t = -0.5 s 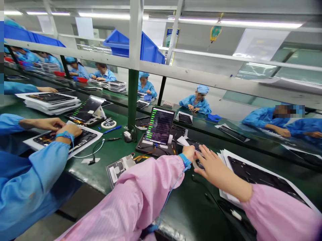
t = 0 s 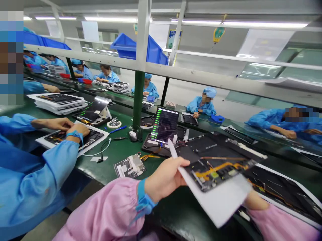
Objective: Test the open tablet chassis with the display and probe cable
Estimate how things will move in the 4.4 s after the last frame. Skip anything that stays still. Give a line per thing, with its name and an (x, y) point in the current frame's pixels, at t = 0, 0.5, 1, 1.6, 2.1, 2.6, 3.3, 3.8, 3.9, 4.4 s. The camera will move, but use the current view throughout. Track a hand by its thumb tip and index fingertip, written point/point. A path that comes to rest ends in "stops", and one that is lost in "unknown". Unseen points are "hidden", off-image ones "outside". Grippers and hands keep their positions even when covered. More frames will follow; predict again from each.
open black tablet chassis on white sheet: (220, 162) (189, 185) (174, 195) stops
orange flex ribbon cable: (150, 157) (155, 158) (165, 154) (144, 158) (144, 158) (145, 158) (146, 158) (147, 156) (147, 155) (155, 169)
left hand: (188, 164)/(190, 162) (158, 159)/(158, 153) (164, 156)/(164, 157) (163, 168)/(164, 170) (161, 175)/(163, 177) (161, 176)/(163, 178) (164, 178)/(163, 179) (165, 178)/(164, 179) (164, 178)/(163, 178) (164, 140)/(166, 132)

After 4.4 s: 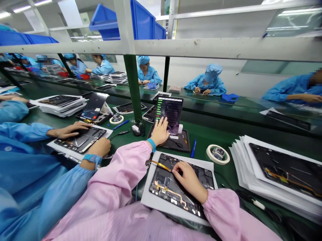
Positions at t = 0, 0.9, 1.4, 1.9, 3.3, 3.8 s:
black probe cable: (225, 182) (222, 179) (229, 202) (226, 201) (224, 199) (222, 199)
left hand: (168, 132)/(169, 123) (195, 168)/(190, 166) (198, 169)/(192, 171) (199, 168)/(193, 169) (196, 166)/(191, 168) (160, 129)/(161, 126)
right hand: (175, 171)/(175, 173) (228, 193)/(225, 190) (224, 202)/(224, 203) (223, 202)/(222, 203) (224, 202)/(216, 195) (218, 200)/(215, 194)

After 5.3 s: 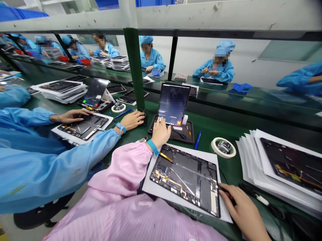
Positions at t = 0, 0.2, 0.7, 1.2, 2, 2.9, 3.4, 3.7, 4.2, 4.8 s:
black probe cable: (225, 191) (225, 191) (226, 192) (227, 193) (226, 189) (250, 199) stops
black wired mouse: (306, 230) (306, 230) (306, 230) (306, 230) (306, 230) (306, 230) (306, 230) (306, 230) (306, 230) outside
left hand: (169, 126)/(165, 119) (169, 125)/(167, 117) (171, 123)/(170, 113) (178, 120)/(177, 109) (208, 165)/(201, 163) (203, 161)/(197, 162) stops
right hand: (220, 192)/(219, 186) (220, 193)/(219, 186) (221, 193)/(218, 186) (221, 193)/(219, 187) (227, 199)/(219, 194) (259, 178)/(261, 158) (227, 188)/(224, 189) (224, 188)/(220, 188) (216, 190)/(219, 176) outside/(321, 234)

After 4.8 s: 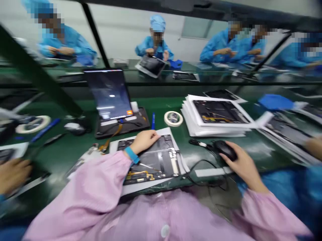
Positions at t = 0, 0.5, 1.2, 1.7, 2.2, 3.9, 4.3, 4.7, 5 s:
black probe cable: (189, 149) (189, 149) (192, 146) (194, 144) (179, 148) (182, 148) (179, 152) (173, 149) (173, 149)
left hand: (161, 136)/(158, 139) (162, 135)/(158, 138) (161, 135)/(157, 139) (161, 136)/(156, 139) (161, 135)/(157, 139) (162, 135)/(158, 137) (162, 136)/(158, 138) (162, 136)/(158, 138) (147, 120)/(146, 122)

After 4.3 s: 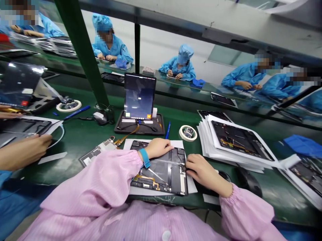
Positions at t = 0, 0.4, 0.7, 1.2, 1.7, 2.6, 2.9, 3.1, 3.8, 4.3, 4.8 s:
open black tablet chassis on white sheet: (159, 168) (159, 168) (159, 168) (159, 168) (159, 168) (159, 168) (159, 168) (159, 168) (152, 163) (166, 129) (176, 108)
orange flex ribbon cable: (120, 141) (120, 141) (120, 141) (120, 141) (120, 141) (142, 158) (142, 154) (142, 147) (140, 125) (138, 126) (122, 141)
black probe cable: (189, 169) (189, 164) (197, 160) stops
blue pen: (168, 131) (168, 131) (166, 130) (195, 138) (197, 158) (192, 156) (168, 131) stops
left hand: (173, 147)/(168, 149) (173, 147)/(168, 148) (164, 128)/(163, 129) (126, 114)/(124, 113) (146, 137)/(144, 136) (142, 155)/(141, 158) (143, 154)/(142, 155) (145, 149)/(143, 150) (142, 126)/(140, 129) (143, 125)/(142, 127) (148, 137)/(147, 136)
right hand: (186, 169)/(188, 170) (189, 167)/(189, 170) (180, 140)/(177, 137) (182, 133)/(185, 133) (183, 155)/(186, 155) (180, 148)/(181, 148) (178, 131)/(178, 124) (186, 130)/(188, 128) (155, 141)/(158, 143) unknown

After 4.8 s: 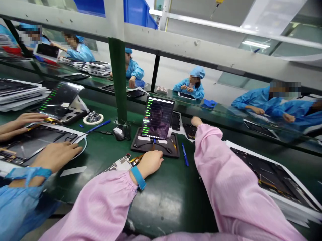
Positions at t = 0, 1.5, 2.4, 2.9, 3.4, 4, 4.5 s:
open black tablet chassis on white sheet: (176, 121) (202, 127) (175, 197) stops
orange flex ribbon cable: (136, 161) (134, 160) (163, 166) (133, 161) (134, 161) (134, 160) (157, 175)
left hand: (162, 160)/(161, 158) (164, 158)/(159, 153) (165, 169)/(165, 170) (161, 176)/(163, 178) (161, 179)/(162, 182) (165, 181)/(164, 181) (167, 141)/(162, 132)
right hand: (187, 121)/(189, 119) (212, 119)/(209, 118) (169, 193)/(169, 191) (165, 184)/(167, 184) (166, 182)/(167, 184) (167, 181)/(167, 182) (170, 176)/(170, 179)

